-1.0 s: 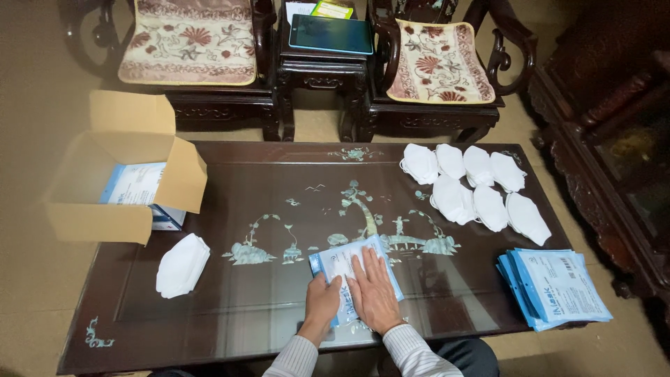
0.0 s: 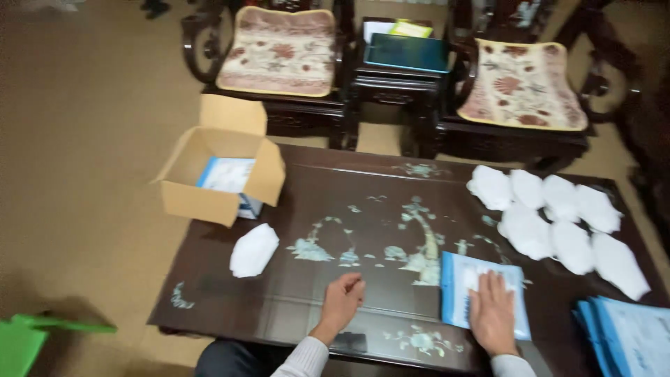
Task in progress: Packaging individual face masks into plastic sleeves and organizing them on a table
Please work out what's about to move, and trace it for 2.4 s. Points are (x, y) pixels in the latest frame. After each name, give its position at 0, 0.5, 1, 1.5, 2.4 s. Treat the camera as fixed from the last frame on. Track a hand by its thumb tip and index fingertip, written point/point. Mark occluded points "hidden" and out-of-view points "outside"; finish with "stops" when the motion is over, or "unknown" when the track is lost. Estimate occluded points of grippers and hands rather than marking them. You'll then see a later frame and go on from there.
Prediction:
white folded face mask: (253, 250) (255, 248) (255, 248) (348, 270) (383, 271)
left hand: (363, 283)/(362, 276) (246, 263)/(232, 253) (247, 262)/(228, 248) (329, 266)/(330, 263) (379, 281)/(380, 282)
right hand: (471, 294)/(483, 275) (472, 291)/(484, 273) (472, 291)/(484, 273) (433, 277)/(421, 266) (390, 284)/(386, 285)

